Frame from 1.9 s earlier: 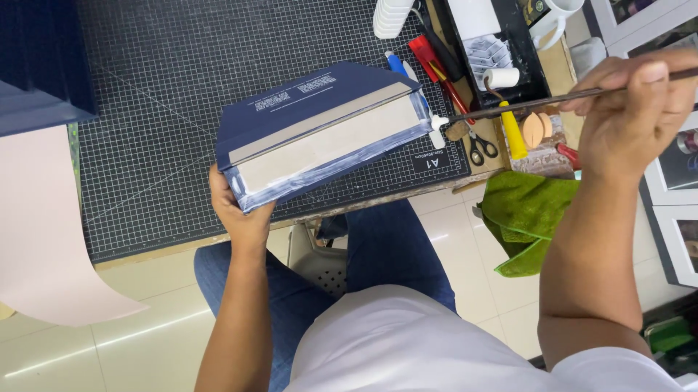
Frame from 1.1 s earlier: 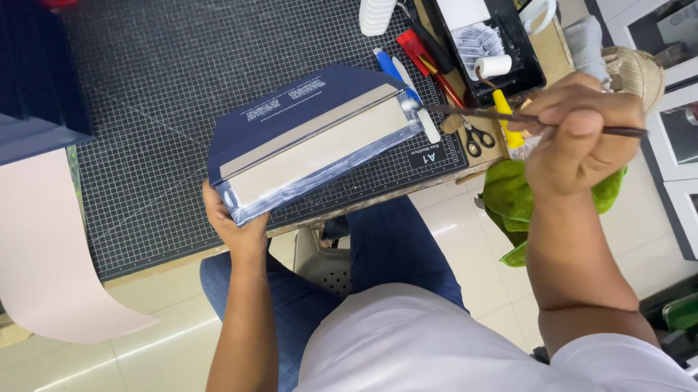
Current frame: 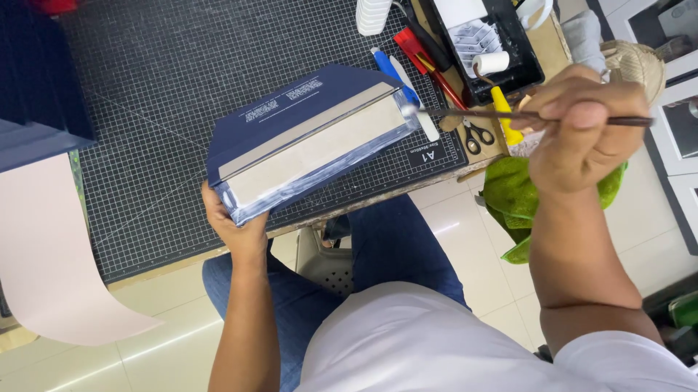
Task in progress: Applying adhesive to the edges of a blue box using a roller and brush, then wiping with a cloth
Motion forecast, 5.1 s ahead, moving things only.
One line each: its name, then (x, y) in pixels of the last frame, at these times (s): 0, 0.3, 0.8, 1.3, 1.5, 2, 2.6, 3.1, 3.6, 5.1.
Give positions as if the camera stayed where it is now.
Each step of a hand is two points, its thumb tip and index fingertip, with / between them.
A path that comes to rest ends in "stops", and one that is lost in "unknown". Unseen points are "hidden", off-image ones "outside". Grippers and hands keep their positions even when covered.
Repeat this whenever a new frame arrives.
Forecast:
navy blue box: (313, 139) (312, 140) (309, 137) (299, 142) (295, 143) (296, 142) (297, 141) (297, 141) (303, 140) (304, 141)
long thin glue brush: (528, 115) (534, 129) (297, 214) (262, 225) (272, 258) (258, 241) (287, 243) (287, 223) (324, 199) (328, 144)
right hand: (585, 109)/(561, 111) (595, 116)/(571, 118) (335, 240)/(321, 212) (289, 252)/(287, 227) (286, 271)/(289, 243) (275, 264)/(281, 238) (299, 248)/(297, 230) (309, 234)/(308, 217) (357, 209)/(345, 198) (378, 113)/(362, 125)

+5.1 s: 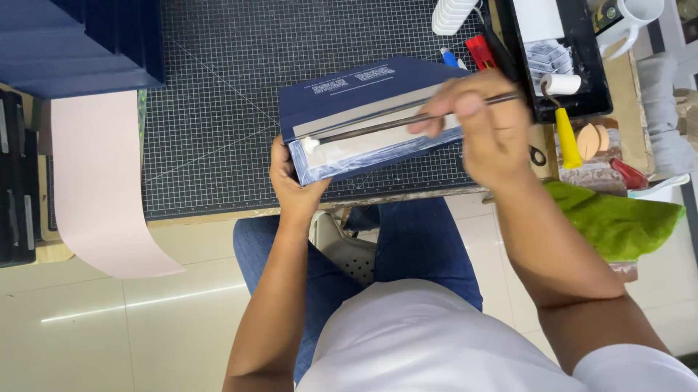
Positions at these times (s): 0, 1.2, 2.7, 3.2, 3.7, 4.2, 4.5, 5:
long thin glue brush: (414, 119) (476, 82) (456, 93) (570, 66) (614, 65) (580, 145) (560, 150) (564, 146)
right hand: (476, 95)/(452, 107) (541, 36)/(524, 58) (511, 44)/(497, 64) (640, 14)/(606, 50) outside/(652, 49) (644, 158)/(617, 151) (624, 182)/(601, 171) (632, 177)/(606, 168)

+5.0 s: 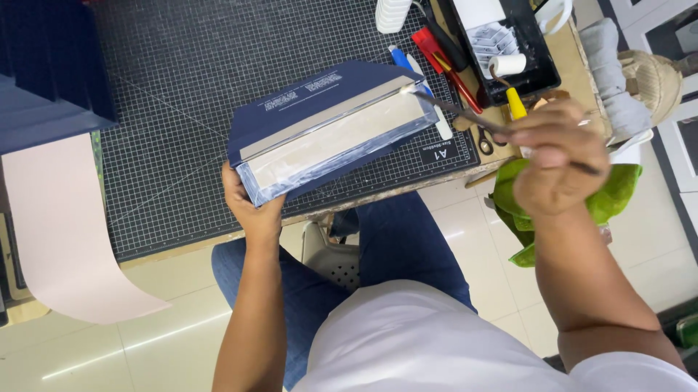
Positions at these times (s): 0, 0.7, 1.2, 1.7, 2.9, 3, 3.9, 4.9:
long thin glue brush: (498, 128) (462, 156) (432, 157) (351, 149) (445, 113) (457, 108) (547, 74) (358, 148)
right hand: (563, 150)/(541, 144) (513, 190)/(487, 172) (476, 145)/(461, 147) (365, 117)/(367, 132) (484, 66)/(475, 88) (501, 59)/(490, 86) (622, 17)/(599, 51) (371, 120)/(370, 132)

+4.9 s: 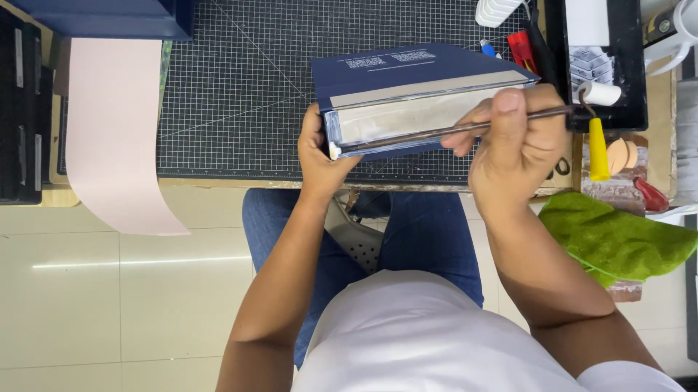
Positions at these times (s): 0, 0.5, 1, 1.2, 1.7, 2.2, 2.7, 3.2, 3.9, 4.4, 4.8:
long thin glue brush: (456, 128) (493, 117) (434, 193) (408, 179) (547, 194) (631, 149) (670, 187) outside (646, 107) stops
green cloth: (613, 237) (613, 237) (613, 237) (613, 237) (613, 237) (613, 237) (613, 237) (613, 237) (629, 241) (631, 242) (617, 195)
right hand: (518, 97)/(501, 111) (551, 100)/(531, 109) (460, 232)/(440, 200) (435, 223)/(420, 193) (598, 216)/(552, 199) outside/(675, 168) outside outside outside/(684, 256) (676, 219)/(688, 238) (586, 141)/(600, 140)

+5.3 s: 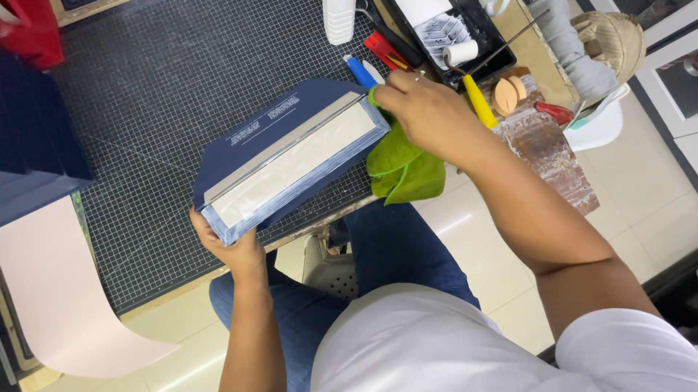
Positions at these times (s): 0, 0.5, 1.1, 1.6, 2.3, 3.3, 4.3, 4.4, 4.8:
navy blue box: (290, 157) (293, 155) (284, 153) (277, 146) (272, 135) (290, 108) (270, 132) (273, 133) (272, 122)
green cloth: (406, 169) (402, 183) (363, 199) (290, 238) (302, 265) (284, 265) hidden hidden hidden
left hand: (263, 201)/(210, 192) (263, 199)/(211, 193) (263, 202)/(218, 190) (270, 205)/(227, 193) (275, 186)/(229, 188) (297, 192)/(287, 180) (314, 198)/(266, 181) (314, 198)/(271, 186) (314, 192)/(277, 204)
right hand: (390, 108)/(384, 104) (403, 145)/(399, 134) (361, 161)/(358, 152) (296, 218)/(281, 215) (348, 231)/(343, 228) (268, 221)/(263, 209) unknown

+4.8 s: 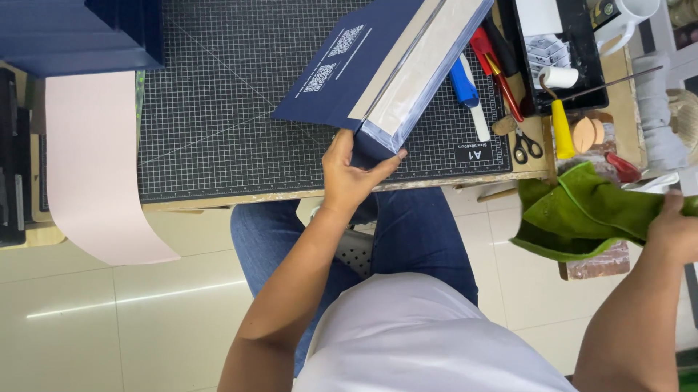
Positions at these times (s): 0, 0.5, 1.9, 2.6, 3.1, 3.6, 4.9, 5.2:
navy blue box: (393, 70) (389, 75) (382, 75) (366, 98) (361, 110) (348, 122) (364, 126) (369, 130)
green cloth: hidden (600, 196) (425, 209) (536, 218) (582, 222) (582, 208) stops
left hand: (400, 154)/(361, 153) (396, 159)/(365, 132) (399, 157)/(366, 128) (324, 160)/(291, 121) (301, 132)/(278, 105) (272, 141)/(256, 121) (311, 175)/(275, 143) (314, 178)/(281, 146)

